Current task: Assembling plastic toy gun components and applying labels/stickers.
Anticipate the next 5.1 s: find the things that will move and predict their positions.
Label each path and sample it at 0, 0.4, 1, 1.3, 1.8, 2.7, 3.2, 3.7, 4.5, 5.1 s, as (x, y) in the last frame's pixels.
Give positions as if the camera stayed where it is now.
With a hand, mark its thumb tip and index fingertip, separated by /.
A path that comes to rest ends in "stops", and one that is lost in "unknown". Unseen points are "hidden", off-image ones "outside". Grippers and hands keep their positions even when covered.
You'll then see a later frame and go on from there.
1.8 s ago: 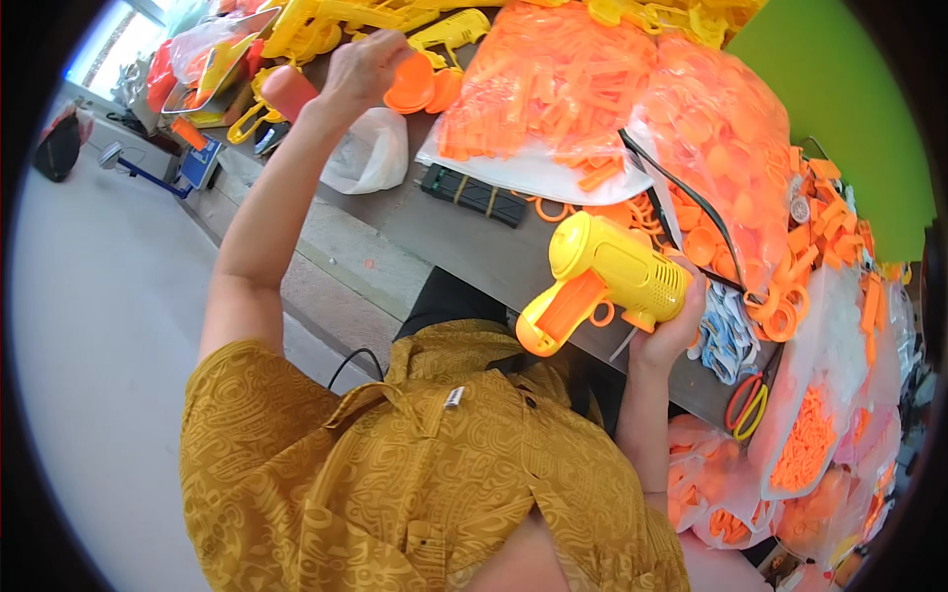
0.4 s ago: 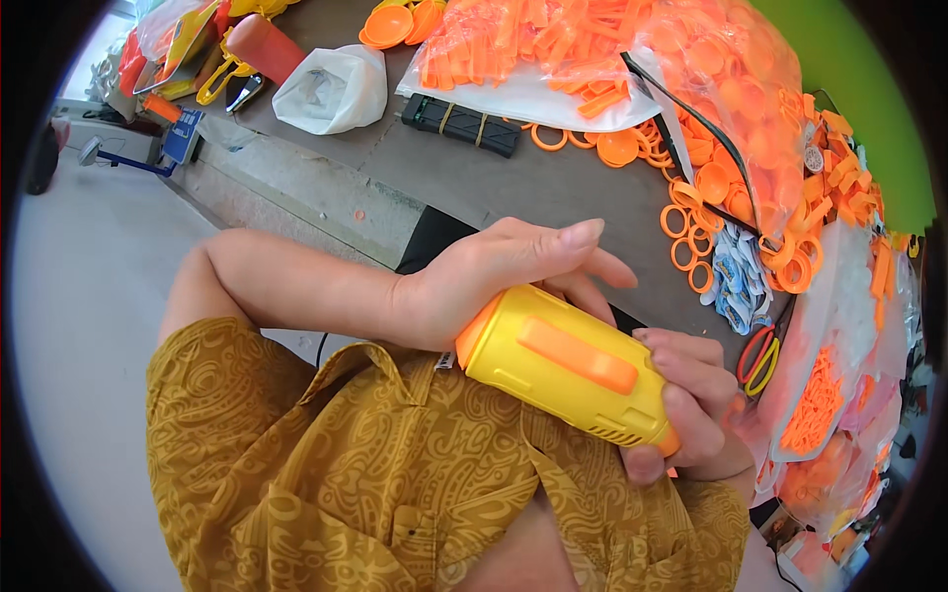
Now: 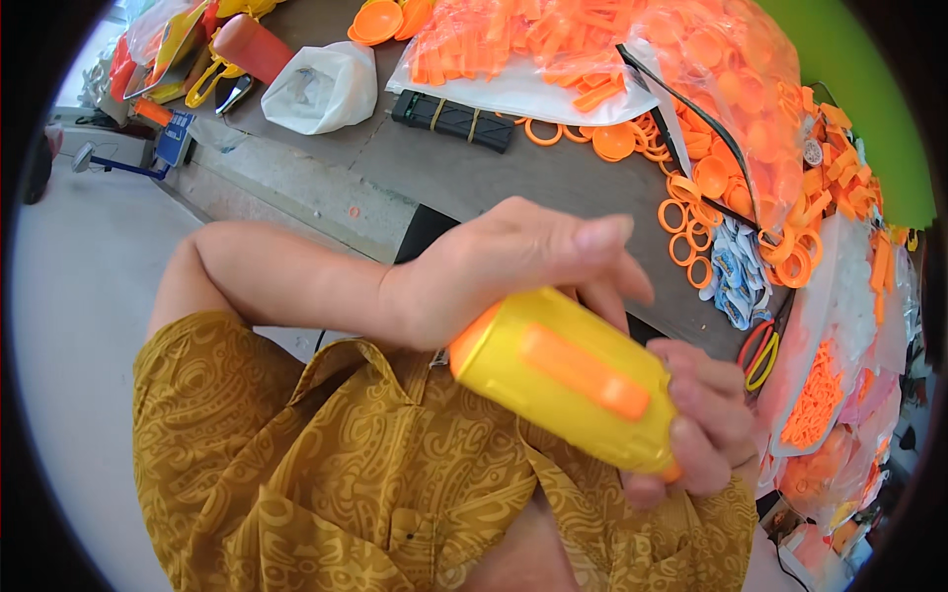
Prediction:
yellow and orange toy bubble gun: (566, 380) (574, 244) (606, 212) (604, 214) (609, 207) (609, 196) (581, 198) (578, 197) (610, 201) (610, 201)
round orange end cap: (470, 334) (498, 206) (550, 196) (544, 199) (541, 186) (541, 173) (540, 186) (541, 181) (541, 171) (541, 171)
oval orange side plate: hidden hidden hidden hidden hidden (804, 235) (589, 190) (595, 191) (603, 192) (603, 192)
left hand: (616, 212)/(632, 297) (542, 133)/(581, 151) (575, 227)/(578, 153) (576, 232)/(579, 157) (561, 221)/(563, 150) (562, 211)/(552, 127) (565, 216)/(572, 154) (569, 208)/(574, 158) (531, 178)/(539, 131) (558, 206)/(572, 157)
right hand: (648, 501)/(683, 431) (678, 273)/(656, 241) (691, 195)/(693, 195) (709, 183)/(712, 180) (716, 273)/(718, 268) (802, 245)/(802, 236) (607, 188)/(607, 181) (618, 205)/(606, 186) (734, 327)/(744, 320) (744, 314)/(751, 309)

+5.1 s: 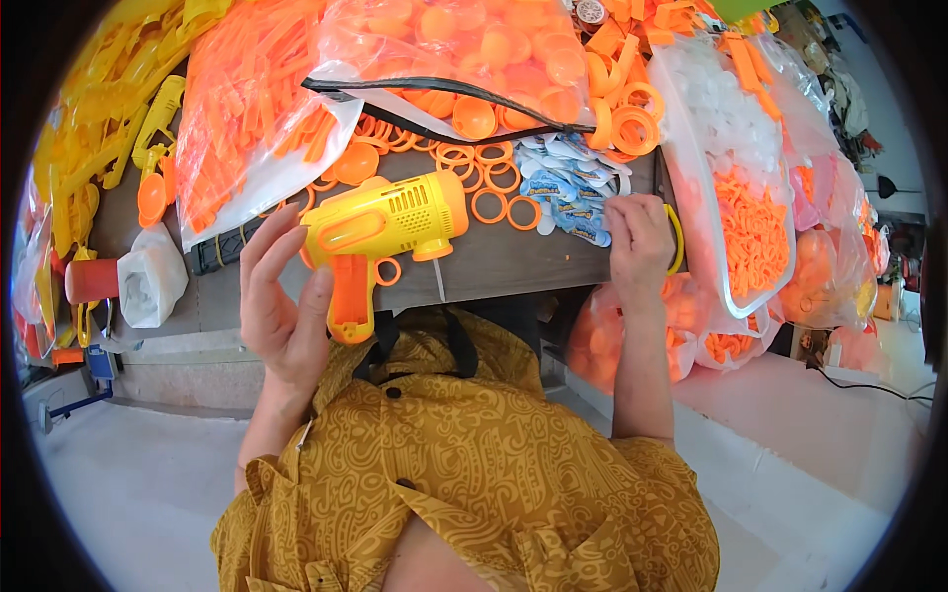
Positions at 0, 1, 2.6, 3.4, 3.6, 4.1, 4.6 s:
yellow and orange toy bubble gun: (379, 222) (379, 222) (363, 250) (367, 250) (369, 249) (374, 244) (375, 240)
oval orange side plate: (353, 229) (353, 229) (362, 235) (367, 233) stops
blue oval logo sticker: (600, 222) (410, 280) (369, 231) (379, 228) stops
left hand: (325, 271)/(300, 228) (386, 271)/(393, 294) (347, 272)/(331, 239) (351, 273)/(352, 234) stops
right hand: (613, 211)/(616, 202) (420, 309)/(415, 280) (389, 236)/(348, 166) (388, 242)/(353, 177) (390, 246)/(361, 187) (416, 246)/(396, 201) (414, 241)/(401, 206)

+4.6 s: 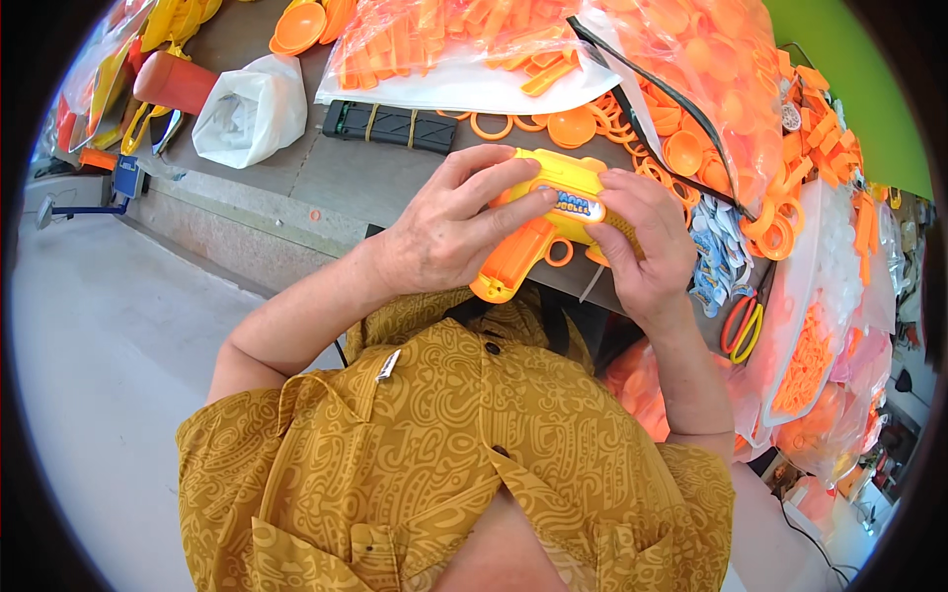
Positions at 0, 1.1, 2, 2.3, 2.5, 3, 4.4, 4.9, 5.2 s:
yellow and orange toy bubble gun: (551, 204) (553, 200) (624, 216) (598, 225) (605, 205) (581, 202) (570, 194) (581, 195) (597, 213)
left hand: (506, 223)/(550, 194) (505, 222)/(549, 196) (550, 230)/(553, 154) (416, 142)/(436, 114) (437, 161)/(446, 119) (527, 230)/(562, 176) (527, 226)/(574, 205) (515, 221)/(571, 204) (517, 221)/(565, 161)
right hand: (590, 227)/(605, 193) (594, 241)/(601, 198) (655, 252)/(708, 181) (451, 238)/(433, 187) (468, 226)/(469, 170) (758, 95)/(760, 85) (605, 231)/(603, 193) (599, 237)/(608, 201) (701, 300)/(722, 288)

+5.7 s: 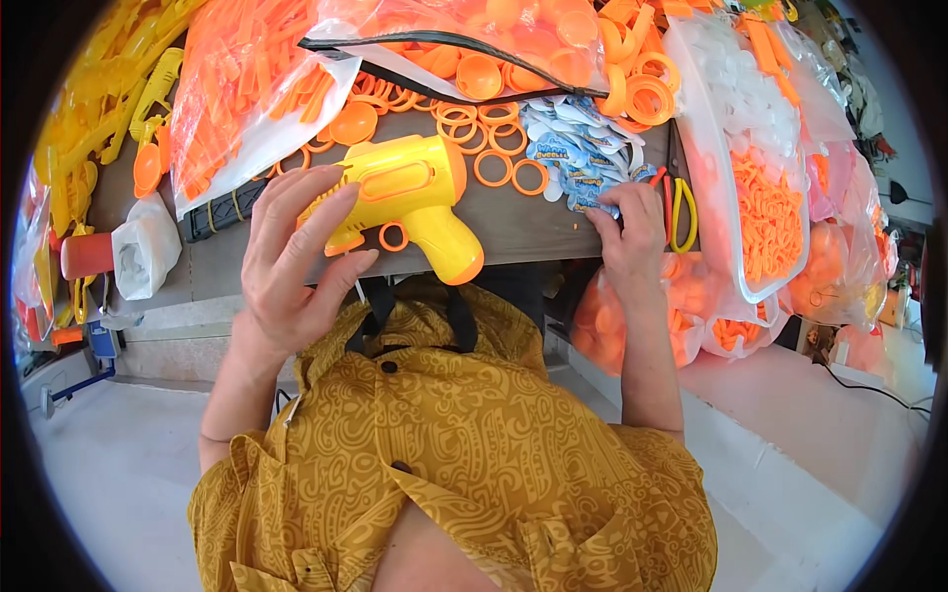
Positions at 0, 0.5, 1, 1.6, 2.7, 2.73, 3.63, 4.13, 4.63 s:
yellow and orange toy bubble gun: (396, 186) (396, 186) (396, 186) (396, 186) (374, 197) (374, 197) (396, 189) (405, 191) (433, 211)
round orange end cap: (458, 167) (458, 167) (458, 167) (458, 167) hidden hidden hidden (466, 162) (491, 165)
oval orange side plate: (396, 181) (396, 181) (396, 181) (396, 181) (405, 181) (405, 181) (415, 178) (415, 183) (421, 241)
blue oval logo sticker: hidden hidden (516, 105) (428, 95) (411, 179) (410, 179) (419, 177) (419, 182) (424, 238)
left hand: (363, 254)/(353, 189) (376, 255)/(375, 192) (445, 165)/(438, 110) (401, 94)/(391, 110) (375, 233)/(380, 190) (374, 233)/(376, 188) (371, 232)/(396, 187) (371, 234)/(393, 185) (397, 282)/(353, 156)
right hand: (595, 212)/(607, 200) (601, 195)/(611, 189) (539, 99)/(544, 106) (509, 115)/(510, 93) (436, 185)/(392, 110) (436, 186)/(392, 110) (447, 187)/(435, 137) (448, 166)/(446, 144) (456, 229)/(461, 128)

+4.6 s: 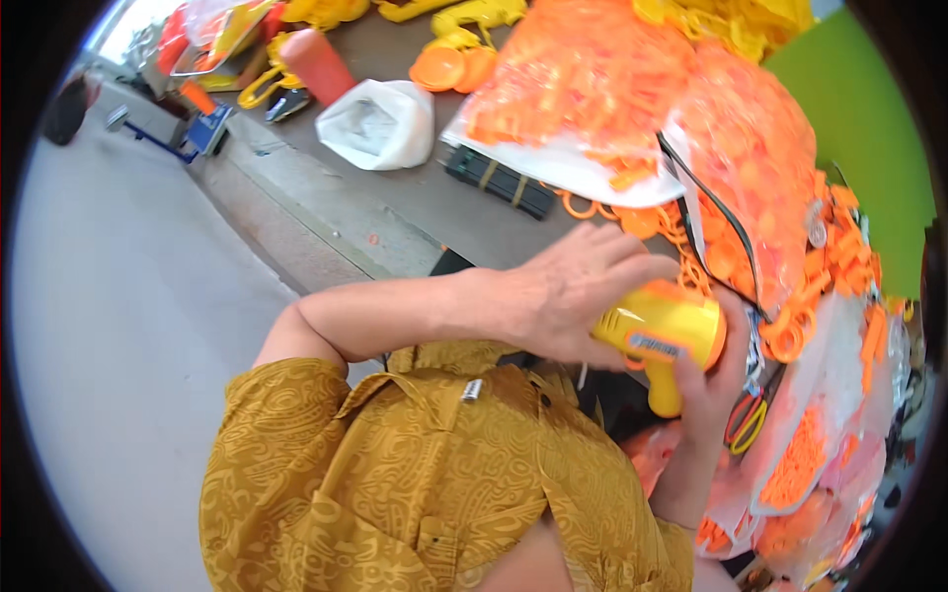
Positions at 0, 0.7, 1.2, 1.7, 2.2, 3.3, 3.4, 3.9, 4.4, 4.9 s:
yellow and orange toy bubble gun: (659, 329) (330, 31) outside outside (246, 11) stops
round orange end cap: (717, 334) outside hidden hidden hidden hidden hidden hidden hidden hidden
oval orange side plate: (656, 348) (334, 20) hidden hidden hidden hidden hidden hidden hidden hidden
blue oval logo sticker: (656, 346) (333, 19) hidden hidden hidden hidden hidden hidden hidden hidden
white pump motor wired to orange battery holder: hidden hidden hidden hidden hidden hidden hidden hidden (848, 139) (790, 129)
left hand: (616, 358)/(675, 270) (314, 90)/(321, 40) (256, 3)/outside outside (621, 32)/(632, 22) (533, 329)/(554, 308) (536, 331)/(556, 302) (532, 287)/(543, 262) (540, 248)/(549, 227) (756, 125)/(791, 171)
right hand: (672, 355)/(714, 296) (643, 318)/(665, 238) (647, 320)/(649, 294) (663, 329)/(662, 305) (653, 341)/(661, 311) (685, 326)/(698, 308) (788, 295)/(795, 279) (813, 201)/(813, 173) unknown

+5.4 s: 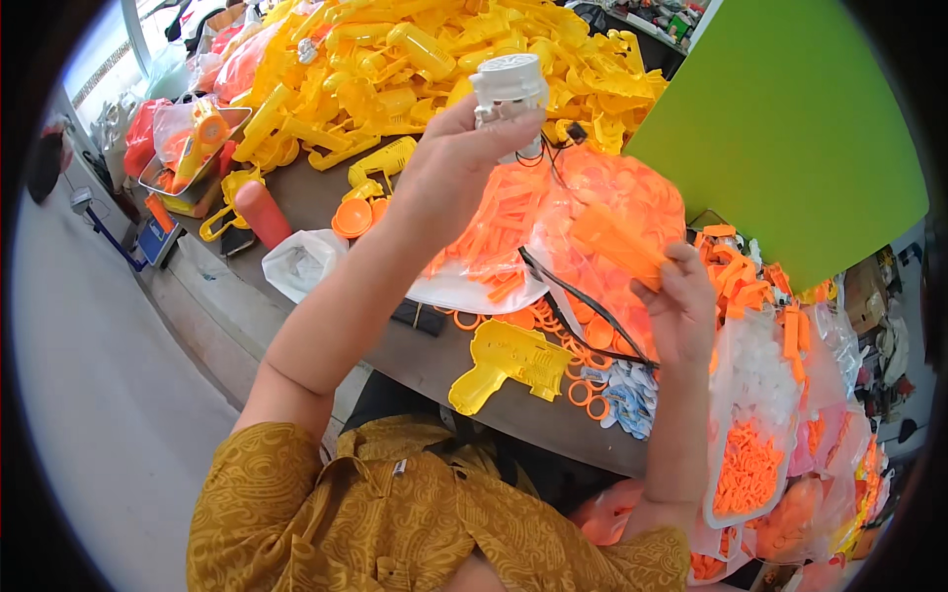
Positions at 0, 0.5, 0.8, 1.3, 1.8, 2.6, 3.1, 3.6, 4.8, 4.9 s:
yellow toy gun half shell: (511, 361) (511, 361) (511, 361) (511, 361) (511, 361) (511, 361) (511, 361) (501, 396) (501, 382) (501, 382)
white pump motor wired to orange battery holder: (510, 96) (512, 56) (553, 91) (551, 78) (552, 82) (556, 344) (557, 337) (559, 342) (560, 350) (560, 349)
left hand: (523, 112)/(537, 98) (525, 83)/(532, 73) (564, 110)/(564, 111) (565, 91)/(562, 101) (564, 96)/(568, 106) (545, 355)/(552, 329) (549, 352)/(530, 338) (550, 355)/(531, 343) (547, 357)/(550, 335) (547, 356)/(550, 334)
right hand: (671, 269)/(671, 248) (678, 215)/(671, 197) (619, 186)/(614, 173) (598, 108)/(594, 110) (598, 134)/(587, 132) (536, 371)/(537, 375) (544, 372)/(545, 383) (539, 376)/(547, 378) (572, 379)/(574, 362) (571, 371)/(575, 353)

